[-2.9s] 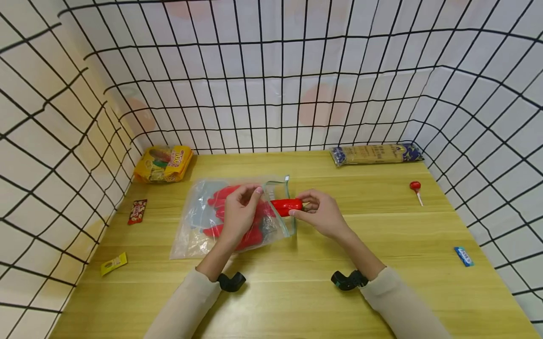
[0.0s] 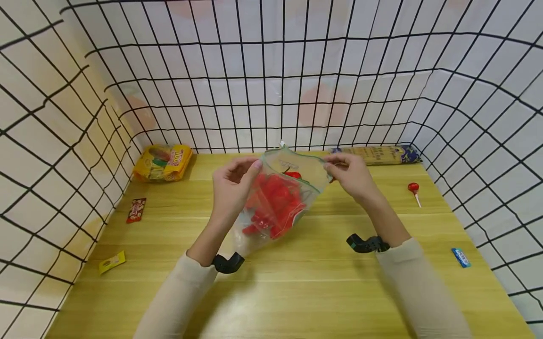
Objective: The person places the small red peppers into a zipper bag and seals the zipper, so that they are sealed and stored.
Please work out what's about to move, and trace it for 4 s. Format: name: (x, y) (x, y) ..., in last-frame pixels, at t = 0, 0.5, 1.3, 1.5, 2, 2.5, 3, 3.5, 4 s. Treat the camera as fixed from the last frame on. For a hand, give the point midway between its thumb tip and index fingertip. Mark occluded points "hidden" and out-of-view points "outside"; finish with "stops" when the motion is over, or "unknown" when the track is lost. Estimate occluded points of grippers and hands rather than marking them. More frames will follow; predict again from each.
clear zipper bag of red peppers: (277, 199) (286, 204) (280, 205) (280, 205) (282, 186) (283, 187) (293, 190) (297, 191) (291, 207)
left hand: (264, 164) (285, 160) (277, 144) (280, 146) (232, 134) (237, 143) (253, 168) (246, 218) (235, 179)
right hand: (325, 163) (305, 147) (288, 143) (284, 149) (324, 141) (342, 148) (307, 147) (330, 142) (350, 174)

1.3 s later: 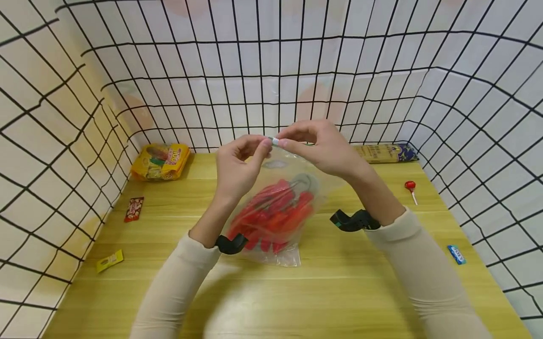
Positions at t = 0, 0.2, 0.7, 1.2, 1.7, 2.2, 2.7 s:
clear zipper bag of red peppers: (276, 203) (276, 204) (278, 185) (279, 186) (289, 188) (293, 189) (288, 205)
left hand: (273, 143) (276, 145) (228, 132) (233, 142) (250, 167) (243, 216) (232, 177)
right hand: (284, 142) (280, 147) (320, 140) (337, 146) (302, 145) (325, 140) (347, 173)

